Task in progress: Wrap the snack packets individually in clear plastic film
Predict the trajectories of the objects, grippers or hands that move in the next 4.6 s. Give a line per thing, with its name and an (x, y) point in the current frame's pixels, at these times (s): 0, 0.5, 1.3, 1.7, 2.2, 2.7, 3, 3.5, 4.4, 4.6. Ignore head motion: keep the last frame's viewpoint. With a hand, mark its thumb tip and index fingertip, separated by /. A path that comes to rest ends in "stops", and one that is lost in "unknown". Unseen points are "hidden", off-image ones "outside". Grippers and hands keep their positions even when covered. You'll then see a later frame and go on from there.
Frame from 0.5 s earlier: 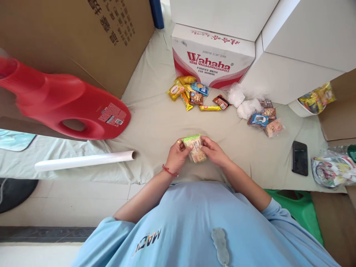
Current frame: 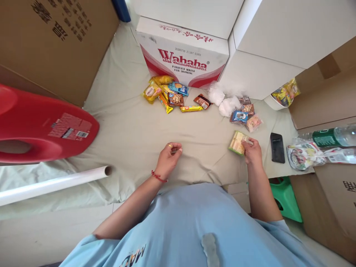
green and cream snack packet: (239, 143) (243, 131) stops
piece of clear plastic film: (232, 105) (232, 105) (225, 114) (198, 154) (190, 151) (184, 159) (187, 155) (195, 154) (181, 142) (181, 144)
left hand: (183, 149)/(181, 147) (152, 161)/(153, 161) (160, 166)/(162, 165) (189, 149)/(185, 150) (181, 151)/(175, 153) (170, 144)/(165, 149) (166, 139)/(162, 150) (170, 147)/(172, 154) (146, 147)/(148, 148) (149, 154)/(149, 149)
right hand: (241, 139)/(247, 138) (249, 126)/(253, 127) (229, 121)/(233, 123) (206, 153)/(207, 153) (198, 156)/(198, 148) (199, 167)/(192, 170) (204, 152)/(204, 152) (217, 133)/(218, 132) (209, 139)/(210, 142) (208, 141)/(208, 144)

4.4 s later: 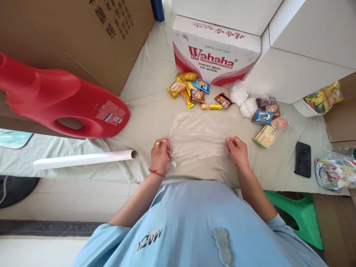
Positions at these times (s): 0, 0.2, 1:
piece of clear plastic film: (198, 138) (198, 139) (205, 140)
left hand: (167, 138)/(168, 139) (169, 144)/(170, 140) (191, 148)/(191, 136)
right hand: (226, 138)/(227, 142) (225, 140)/(225, 144) (231, 108)/(229, 108)

